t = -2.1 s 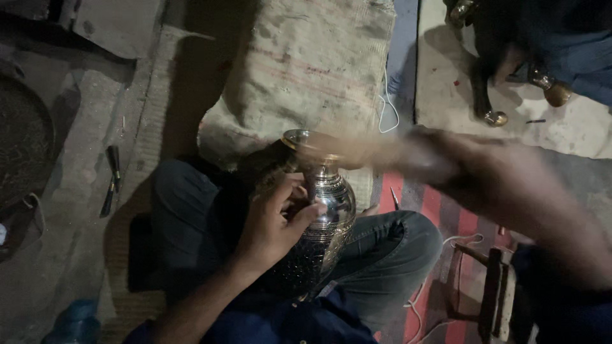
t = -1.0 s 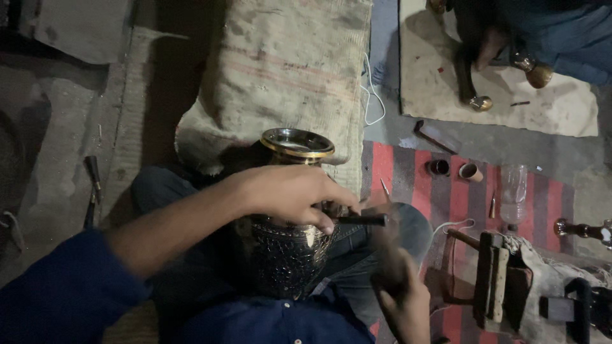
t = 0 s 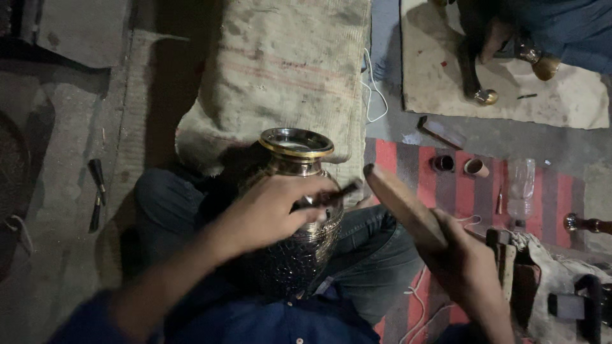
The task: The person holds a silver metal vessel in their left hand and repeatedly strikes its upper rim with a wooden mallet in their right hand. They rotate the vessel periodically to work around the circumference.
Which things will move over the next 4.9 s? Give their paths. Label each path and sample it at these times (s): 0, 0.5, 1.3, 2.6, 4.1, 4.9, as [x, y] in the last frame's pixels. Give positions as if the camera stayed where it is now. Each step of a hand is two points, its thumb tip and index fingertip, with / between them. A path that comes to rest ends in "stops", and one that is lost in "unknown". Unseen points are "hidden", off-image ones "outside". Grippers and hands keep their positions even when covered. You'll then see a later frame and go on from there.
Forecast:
engraved metal vase: [296, 229] [303, 219] [298, 234] [297, 237] [298, 238] [291, 228]
flat wooden mallet: [411, 212] [399, 157] [423, 183] [413, 200] [429, 178] [443, 198]
dark metal chisel: [335, 196] [292, 194] [332, 197] [346, 188] [336, 185] [359, 191]
left hand: [324, 213]/[333, 183] [312, 211]/[298, 197] [332, 220]/[337, 192] [334, 216]/[343, 186] [335, 210]/[340, 185] [334, 217]/[352, 193]
right hand: [420, 246]/[433, 212] [423, 171]/[405, 142] [426, 216]/[439, 171] [429, 234]/[441, 203] [446, 205]/[443, 180] [414, 237]/[429, 209]

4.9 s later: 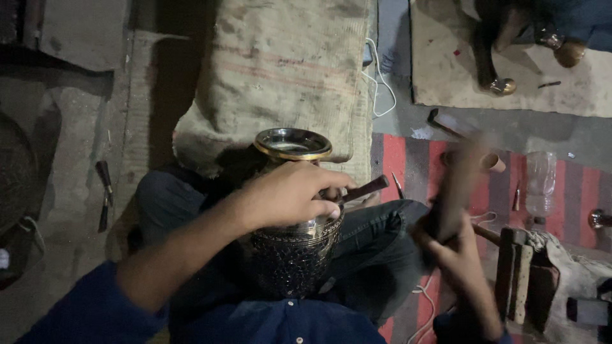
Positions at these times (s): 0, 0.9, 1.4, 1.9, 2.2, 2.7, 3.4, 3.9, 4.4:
engraved metal vase: [292, 229] [305, 229] [308, 227] [309, 231] [306, 235] [296, 240] [291, 227] [294, 228] [298, 232]
flat wooden mallet: [453, 196] [397, 137] [380, 143] [377, 147] [410, 124] [403, 169] [434, 181] [468, 120] [409, 106]
dark metal chisel: [361, 191] [311, 183] [300, 187] [310, 183] [324, 177] [344, 183] [358, 182] [338, 161] [325, 163]
left hand: [336, 218]/[355, 193] [320, 209]/[309, 182] [318, 206]/[302, 189] [325, 206]/[313, 176] [332, 204]/[323, 176] [335, 209]/[338, 180] [330, 209]/[352, 180] [330, 196]/[332, 160] [327, 196]/[323, 163]
right hand: [423, 236]/[439, 207] [437, 172]/[437, 116] [449, 150]/[434, 123] [447, 163]/[434, 132] [419, 169]/[416, 115] [444, 206]/[447, 175] [407, 223]/[422, 192] [429, 176]/[444, 151] [418, 163]/[413, 126]

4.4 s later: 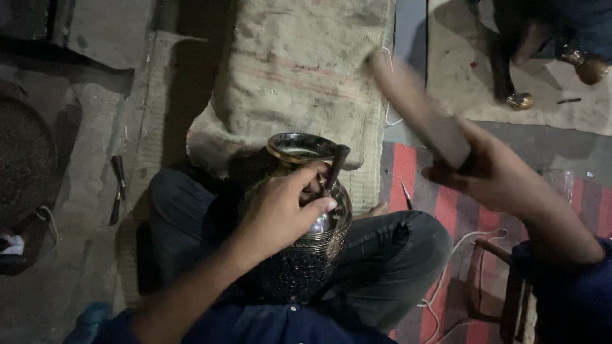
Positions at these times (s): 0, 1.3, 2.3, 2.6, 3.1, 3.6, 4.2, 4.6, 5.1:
engraved metal vase: [304, 237] [315, 232] [299, 228] [299, 226] [298, 226] [297, 226] [298, 226] [298, 228] [304, 235]
flat wooden mallet: [423, 117] [376, 104] [381, 229] [441, 222] [425, 243] [430, 246] [439, 230] [433, 193] [428, 126]
dark metal chisel: [335, 169] [311, 172] [366, 188] [368, 188] [375, 206] [376, 204] [368, 193] [361, 175] [342, 161]
left hand: [335, 203]/[333, 169] [327, 200]/[314, 175] [338, 215]/[359, 185] [340, 214]/[360, 188] [340, 222]/[362, 207] [338, 222]/[362, 208] [339, 213]/[360, 194] [337, 201]/[351, 176] [333, 197]/[334, 170]
right hand: [429, 174]/[426, 137] [432, 148]/[424, 96] [392, 271]/[397, 226] [402, 250]/[426, 229] [404, 268]/[421, 241] [396, 271]/[418, 255] [397, 253]/[425, 235] [421, 232]/[434, 191] [422, 181]/[420, 145]

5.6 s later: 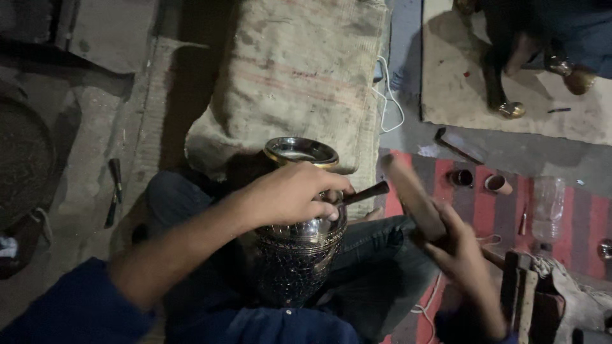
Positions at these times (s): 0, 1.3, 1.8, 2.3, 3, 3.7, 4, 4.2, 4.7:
engraved metal vase: [296, 233] [303, 221] [304, 219] [298, 226] stops
flat wooden mallet: [417, 203] [368, 201] [398, 209] [397, 206] [429, 157] [406, 151] [397, 159] [387, 154] [384, 132]
dark metal chisel: [363, 195] [232, 168] [241, 162] [334, 166] [338, 169] [315, 161] [320, 158] [321, 153] [325, 157]
left hand: [333, 216]/[350, 190] [258, 185]/[249, 164] [264, 154]/[260, 138] [317, 199]/[327, 169] [323, 201]/[333, 175] [319, 191]/[317, 168] [326, 189]/[318, 147] [326, 188]/[317, 138] [325, 189]/[323, 148]
right hand: [416, 242]/[422, 205] [351, 203]/[343, 192] [366, 242]/[376, 212] [403, 258]/[417, 213] [422, 194]/[437, 160] [422, 197]/[425, 147] [415, 203]/[416, 153] [413, 193]/[408, 146] [422, 168]/[416, 120]

